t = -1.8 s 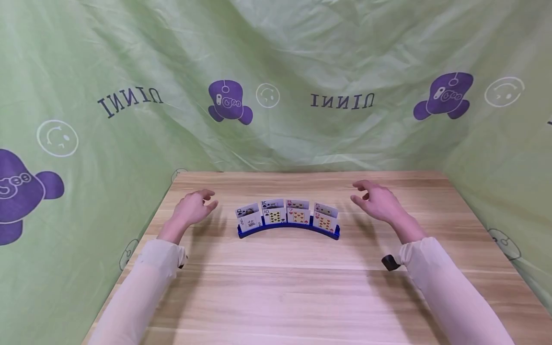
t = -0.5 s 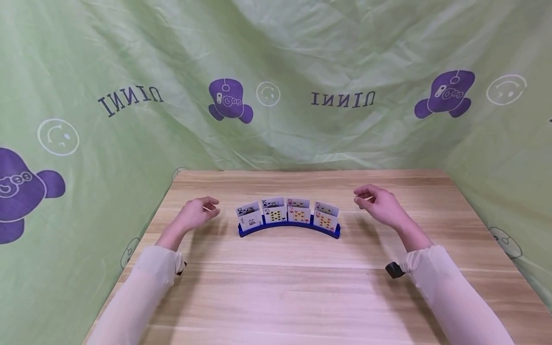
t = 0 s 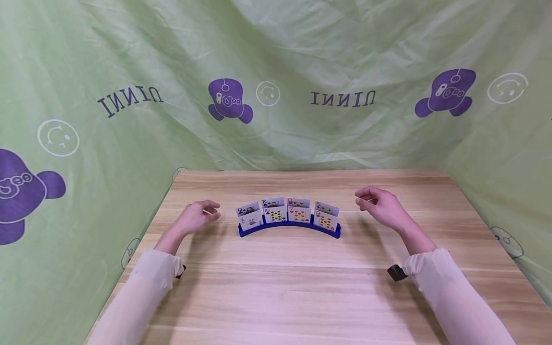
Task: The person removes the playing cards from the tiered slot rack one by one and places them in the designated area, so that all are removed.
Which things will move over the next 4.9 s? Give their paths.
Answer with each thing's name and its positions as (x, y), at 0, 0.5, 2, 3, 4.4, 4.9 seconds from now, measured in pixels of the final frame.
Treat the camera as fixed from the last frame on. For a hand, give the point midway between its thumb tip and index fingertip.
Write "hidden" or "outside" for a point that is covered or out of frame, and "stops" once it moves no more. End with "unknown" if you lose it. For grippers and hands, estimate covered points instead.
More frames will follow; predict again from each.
left hand: (218, 211) (219, 215) (226, 225) (233, 232) (238, 233) (238, 233)
right hand: (358, 199) (358, 201) (355, 213) (346, 223) stops

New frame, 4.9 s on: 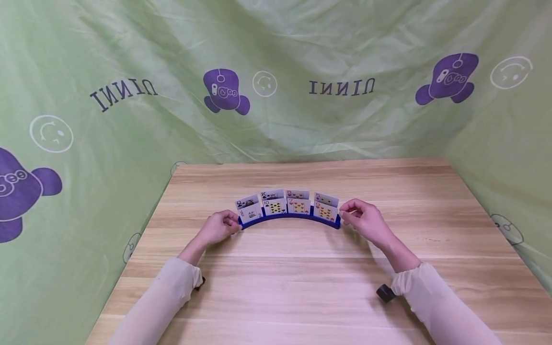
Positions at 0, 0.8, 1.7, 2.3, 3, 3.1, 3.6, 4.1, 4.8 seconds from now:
nine of hearts playing card: (325, 212) (326, 212) (334, 217) (344, 220) (358, 214) (358, 212) (361, 204) (358, 196) (355, 193)
right hand: (342, 214) (339, 214) (347, 211) (356, 210) (370, 200) (371, 198) (372, 191) (368, 183) (364, 181)

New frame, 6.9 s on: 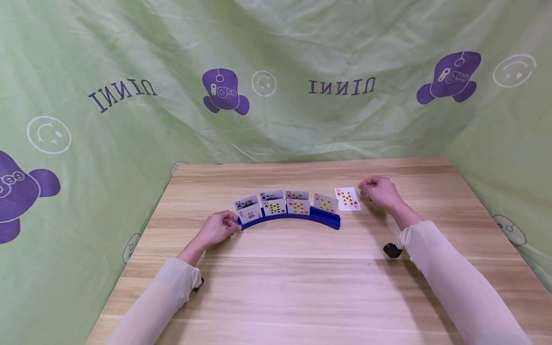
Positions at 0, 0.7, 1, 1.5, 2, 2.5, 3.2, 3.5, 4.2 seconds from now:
right hand: (361, 186) (360, 187) (358, 189) (354, 192) (351, 195) (349, 199) (345, 204) (343, 205) (338, 205)

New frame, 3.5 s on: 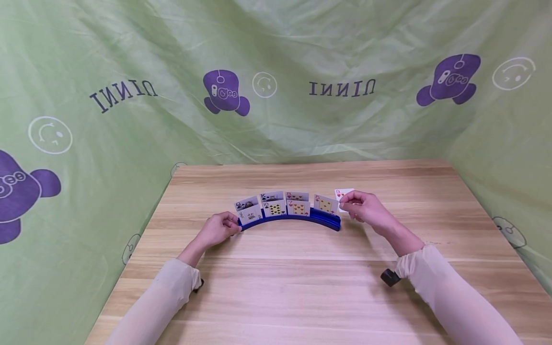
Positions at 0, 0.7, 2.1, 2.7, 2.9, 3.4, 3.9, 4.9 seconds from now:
five of diamonds playing card: (325, 205) (325, 205) (327, 201) (333, 198) (335, 197) (337, 195) (345, 192) (358, 190)
right hand: (343, 206) (339, 206) (341, 199) (347, 191) (348, 190) (350, 188) (357, 182) (368, 178)

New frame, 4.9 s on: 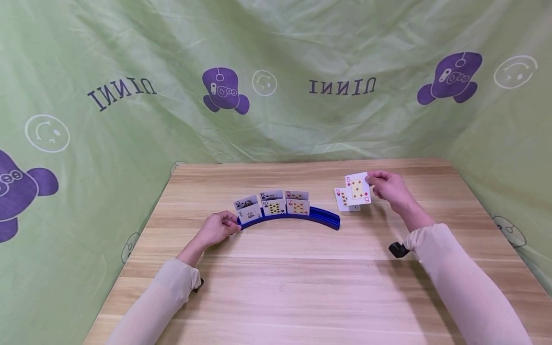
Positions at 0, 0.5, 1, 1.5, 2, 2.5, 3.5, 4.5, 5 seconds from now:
five of diamonds playing card: (358, 189) (362, 190) (366, 191) (368, 192) (368, 193) (369, 199) stops
right hand: (368, 178) (373, 178) (376, 179) (377, 181) (378, 185) (380, 186) (370, 187) (357, 191) (351, 193)

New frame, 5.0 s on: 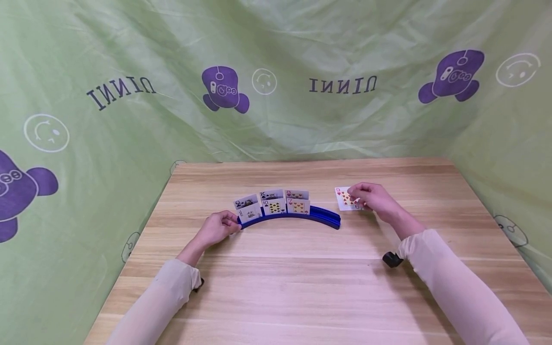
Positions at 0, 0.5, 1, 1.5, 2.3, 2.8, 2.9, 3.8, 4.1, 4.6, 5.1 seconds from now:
right hand: (352, 192) (345, 195) (338, 198) (332, 200) (322, 202) (317, 203) (316, 203) (310, 206) (309, 207) (313, 203) (317, 201)

